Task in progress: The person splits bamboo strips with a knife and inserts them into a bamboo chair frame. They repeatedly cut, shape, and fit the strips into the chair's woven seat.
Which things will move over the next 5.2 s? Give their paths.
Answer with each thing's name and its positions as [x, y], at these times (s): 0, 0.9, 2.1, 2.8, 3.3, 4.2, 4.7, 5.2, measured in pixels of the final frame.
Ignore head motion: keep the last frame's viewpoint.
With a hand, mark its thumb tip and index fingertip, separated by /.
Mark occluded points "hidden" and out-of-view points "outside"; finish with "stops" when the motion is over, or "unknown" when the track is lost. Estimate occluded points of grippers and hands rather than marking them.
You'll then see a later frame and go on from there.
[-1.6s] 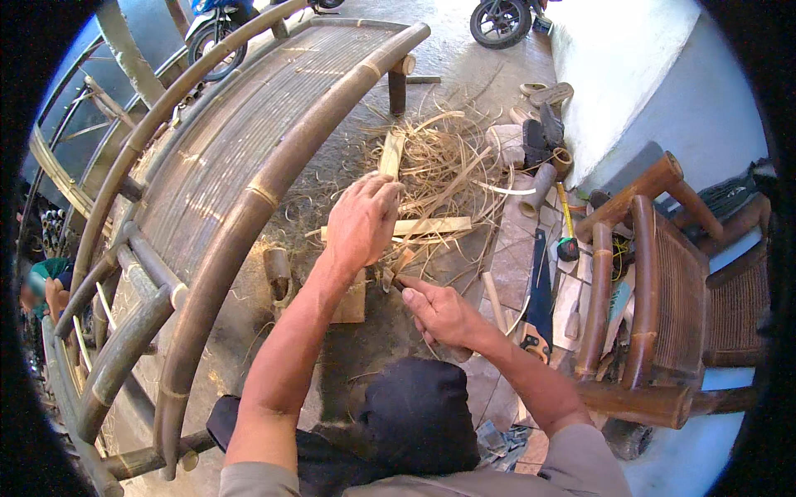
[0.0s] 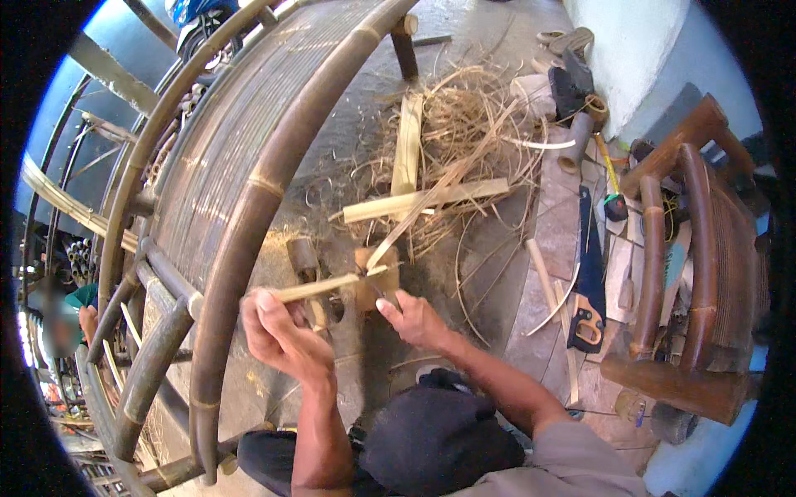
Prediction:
large knife with wooden handle: [377, 291] [375, 286] [392, 294] [385, 298] [401, 294] [364, 269] [450, 215] [446, 229]
thin bamboo strip: [317, 287] [326, 243] [316, 262] [317, 263] [302, 262] [374, 276] [365, 342] [390, 337]
left hand: [251, 293]/[282, 297] [238, 221]/[258, 218] [209, 265]/[248, 265] [222, 270]/[256, 269] [207, 258]/[240, 267] [376, 282]/[386, 292] [372, 344]/[378, 331] [398, 329]/[414, 321]
right hand: [381, 305]/[394, 300] [387, 285]/[400, 286] [388, 312]/[397, 306] [381, 320]/[391, 317] [408, 311]/[421, 307] [414, 270]/[426, 256] [482, 230]/[491, 229] [466, 246]/[475, 239]

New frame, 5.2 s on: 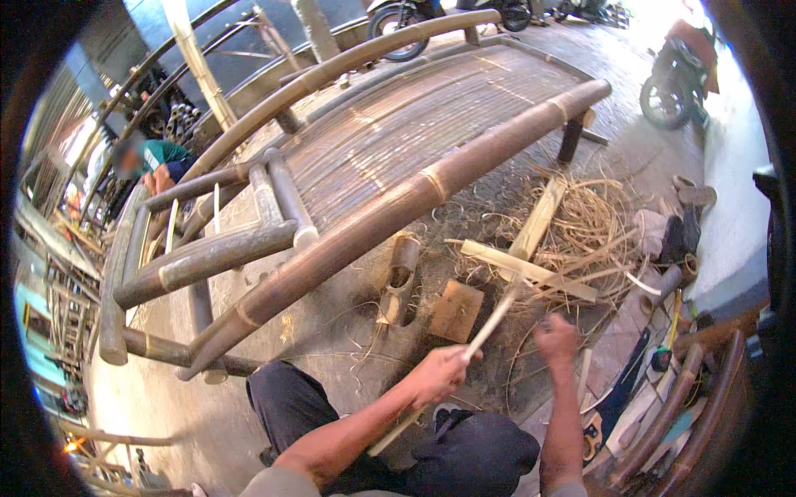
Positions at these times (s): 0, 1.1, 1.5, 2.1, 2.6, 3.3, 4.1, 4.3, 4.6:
large knife with wooden handle: [537, 304] [476, 277] [482, 353] [483, 347] [368, 266] stops
thin bamboo strip: [458, 363] [234, 220] [176, 263] [185, 265] [181, 228] [177, 189] [185, 242] [185, 227] [201, 225]
left hand: [470, 360]/[482, 361] [230, 265]/[224, 236] [187, 254]/[188, 246] [192, 260]/[193, 255] [199, 227]/[195, 223] [216, 202]/[202, 208] [185, 245]/[171, 253] [187, 231]/[171, 234] [199, 226]/[181, 207]
right hand: [541, 327]/[551, 325] [491, 304]/[494, 302] [492, 357]/[501, 356] [496, 358]/[507, 360] [475, 265]/[491, 239] [377, 196]/[385, 179] [380, 197]/[386, 183] stops

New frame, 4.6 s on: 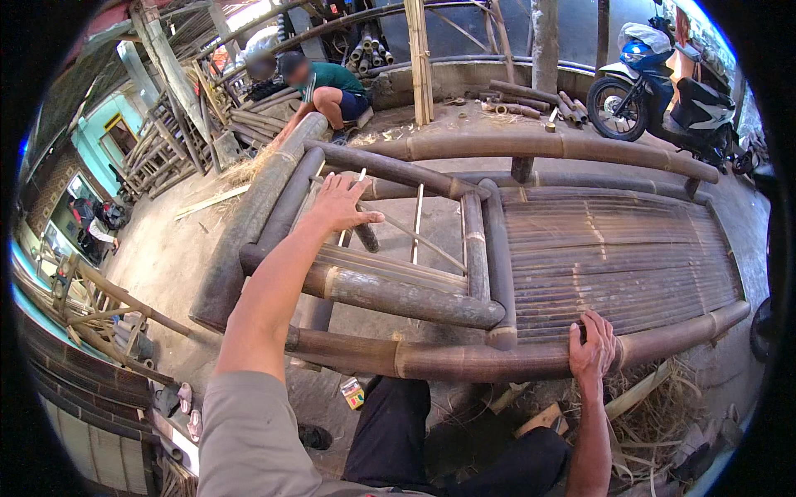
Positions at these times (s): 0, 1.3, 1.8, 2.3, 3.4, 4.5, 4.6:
thin bamboo strip: [383, 217] [381, 252] [381, 252] [381, 252] [381, 252] hidden hidden
left hand: [381, 218]/[366, 177] [474, 316]/[445, 266] [474, 306]/[456, 263] [461, 352]/[453, 328] [480, 342]/[449, 331] [484, 362]/[471, 333] [483, 363]/[472, 334]
right hand: [579, 327]/[587, 317] [575, 324]/[585, 316] [575, 319]/[583, 313] [573, 319]/[580, 315] [632, 338]/[614, 326] [650, 332]/[643, 324] [647, 332]/[634, 321]

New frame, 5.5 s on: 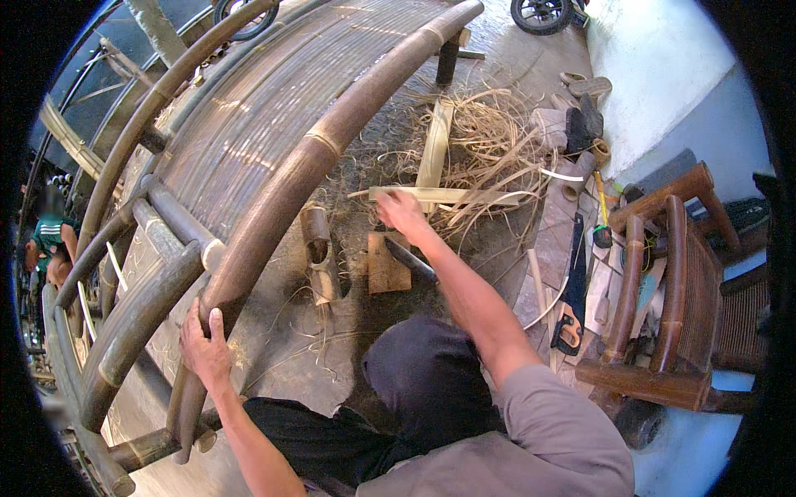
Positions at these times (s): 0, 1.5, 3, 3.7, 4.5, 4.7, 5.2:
large knife with wooden handle: [413, 261] [409, 267] [425, 177] [440, 170] [452, 179] [451, 179] [442, 189]
flat bamboo slat with dark outer skin: [442, 195] [357, 283] [417, 219] [427, 224] stops
left hand: [213, 312]/[194, 302] [380, 238]/[369, 243] [441, 198]/[438, 193] [459, 202]/[451, 188] [454, 207]/[449, 195] stops
right hand: [378, 193]/[378, 201] [437, 308]/[445, 283] [467, 250]/[482, 203] [481, 244]/[488, 202] [484, 248]/[492, 211] [484, 250]/[492, 213] [477, 259]/[490, 217]

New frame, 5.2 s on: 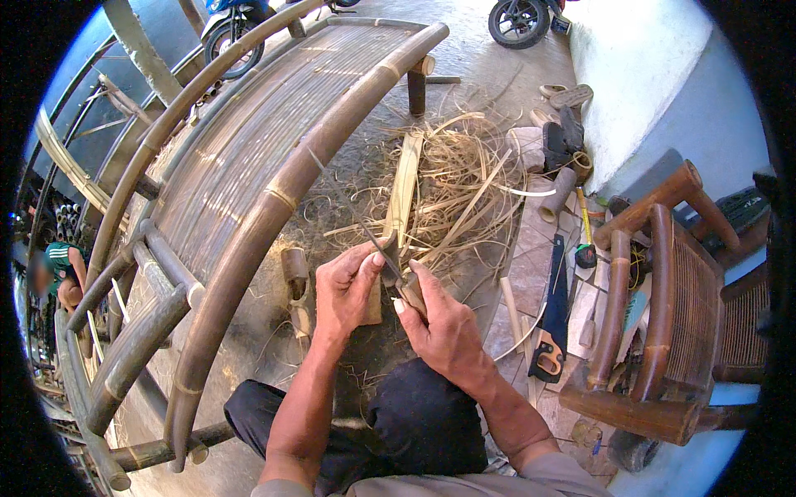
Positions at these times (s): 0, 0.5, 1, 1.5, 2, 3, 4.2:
large knife with wooden handle: [371, 237] [374, 239] [377, 230] [365, 237] [396, 223] [417, 252] [382, 238]
flat bamboo slat with dark outer skin: [387, 263] [389, 262] [386, 265] [385, 259] [394, 249] [408, 231] [383, 253]
left hand: [380, 255]/[381, 242] [375, 258]/[377, 245] [372, 255]/[373, 245] [377, 254]/[378, 245] [363, 221]/[362, 205] [430, 205]/[430, 190] [368, 236]/[373, 222]
right hand: [403, 303]/[417, 261] [401, 302]/[414, 263] [406, 297]/[418, 258] [402, 302]/[416, 259] [418, 287]/[432, 250] [430, 281]/[444, 268] [404, 286]/[413, 258]

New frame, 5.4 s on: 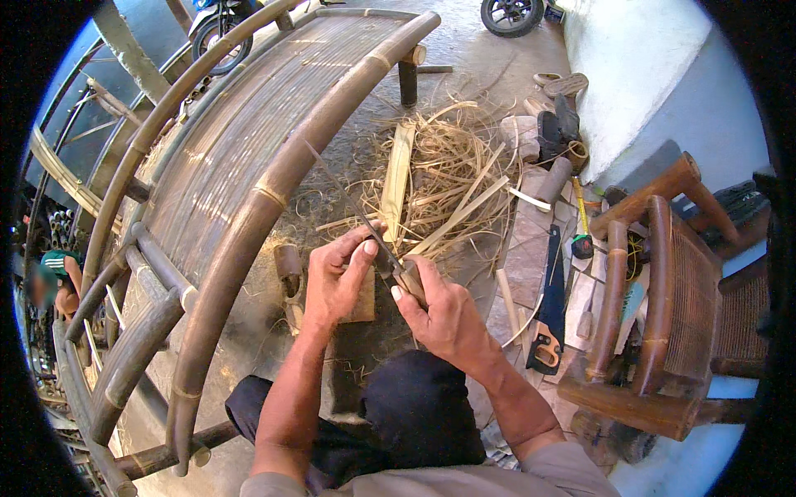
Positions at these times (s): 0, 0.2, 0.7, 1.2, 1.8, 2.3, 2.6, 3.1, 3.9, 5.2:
large knife with wooden handle: [369, 229] [373, 228] [391, 271] [437, 268] [417, 267] [427, 272] [358, 287] [388, 253] [348, 300] [419, 309]
flat bamboo slat with dark outer skin: [379, 252] [381, 253] [380, 262] [420, 243] [393, 228] [368, 242] [373, 271] [371, 300] [367, 283] [277, 282]
left hand: [366, 237]/[372, 225] [290, 165]/[286, 144] [356, 190]/[361, 176] [444, 228]/[441, 221] [400, 190]/[392, 165] [374, 271]/[370, 266] [372, 292]/[370, 289] [372, 332]/[374, 324] [360, 313]/[363, 299] [316, 295]/[315, 288]
right hand: [401, 290]/[409, 259] [405, 291]/[416, 259] [407, 302]/[418, 283] [441, 293]/[456, 277] [436, 297]/[448, 293] [425, 305]/[433, 296] [401, 302]/[409, 291] [419, 273]/[431, 267] [395, 315]/[404, 305] [418, 328]/[424, 327]

